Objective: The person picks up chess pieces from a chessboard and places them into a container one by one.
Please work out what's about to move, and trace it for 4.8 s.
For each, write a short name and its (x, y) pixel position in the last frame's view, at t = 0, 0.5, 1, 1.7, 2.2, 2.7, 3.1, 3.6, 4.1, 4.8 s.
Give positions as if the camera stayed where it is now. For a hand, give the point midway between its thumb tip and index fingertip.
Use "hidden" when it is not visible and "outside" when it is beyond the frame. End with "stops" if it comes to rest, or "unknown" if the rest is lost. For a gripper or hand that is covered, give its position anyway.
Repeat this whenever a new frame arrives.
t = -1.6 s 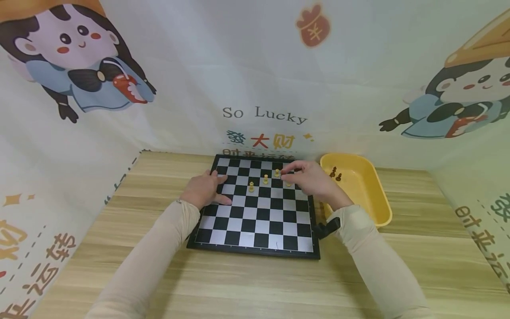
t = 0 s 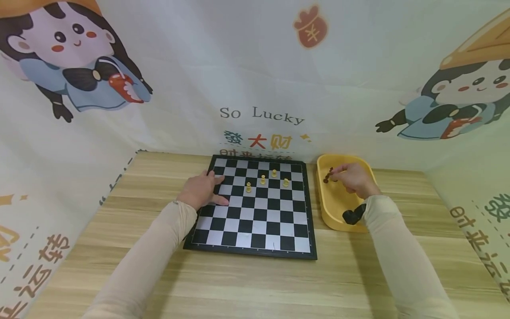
right hand: (319, 175) (320, 180) (320, 181) (322, 178) (318, 167) (295, 160) (271, 166) (250, 176) (242, 181) (241, 184)

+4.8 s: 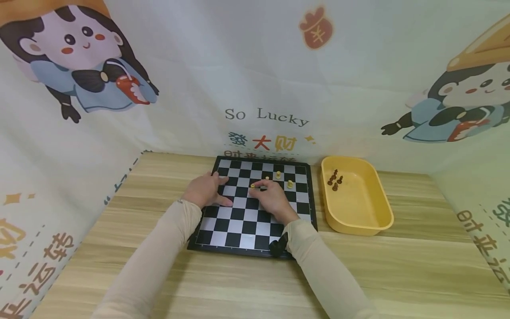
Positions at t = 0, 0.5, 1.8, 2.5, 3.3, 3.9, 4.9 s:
yellow chess pawn: (253, 187) (253, 187) (267, 180) (304, 164) (336, 163) (342, 169) (345, 175)
right hand: (245, 185) (245, 186) (261, 178) (293, 167) (323, 163) (329, 166) (332, 173)

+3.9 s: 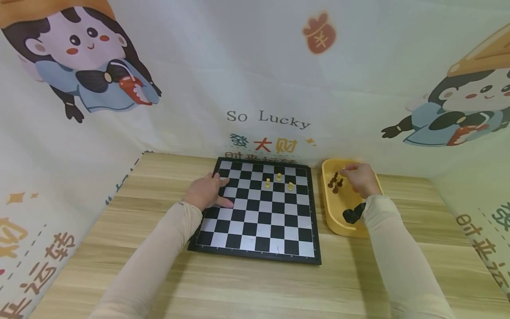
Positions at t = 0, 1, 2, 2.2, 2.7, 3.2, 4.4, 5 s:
right hand: (330, 169) (333, 175) (306, 162) (298, 164) (285, 172) (281, 180) stops

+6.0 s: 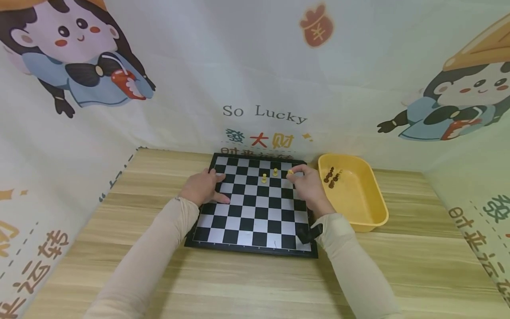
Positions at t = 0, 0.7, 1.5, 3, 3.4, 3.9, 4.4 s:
yellow chess pawn: (290, 174) (307, 164) (335, 165) (338, 180) stops
right hand: (280, 172) (295, 164) (324, 167) (325, 182) (327, 179) (315, 163) (296, 164)

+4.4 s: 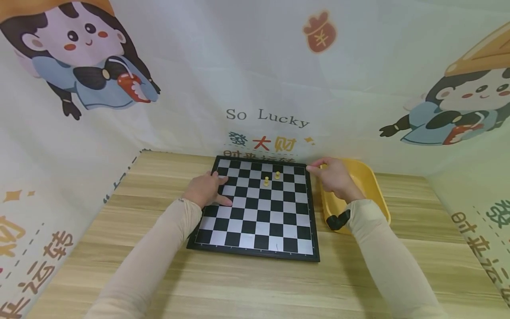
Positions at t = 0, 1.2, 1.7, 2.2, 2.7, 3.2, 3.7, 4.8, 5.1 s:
yellow chess pawn: (277, 175) (277, 175) (278, 174) (278, 175) (278, 175) (278, 174) (279, 172) (311, 160) (327, 158)
right hand: (299, 167) (272, 172) (269, 173) (269, 174) (268, 175) (269, 176) (269, 175) (301, 164) (320, 162)

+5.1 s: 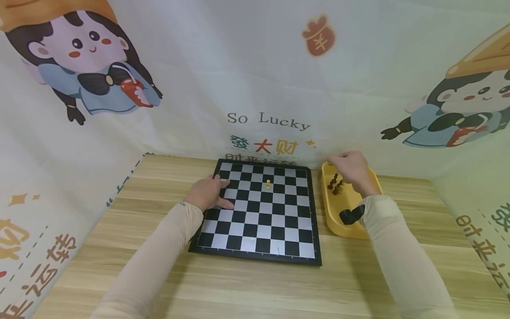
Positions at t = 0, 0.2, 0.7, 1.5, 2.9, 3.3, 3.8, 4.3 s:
yellow chess pawn: (328, 160) (337, 162) (348, 174) (349, 185) stops
right hand: (321, 165) (324, 165) (334, 173) (335, 184) (326, 165) (310, 164) (281, 165) (265, 175)

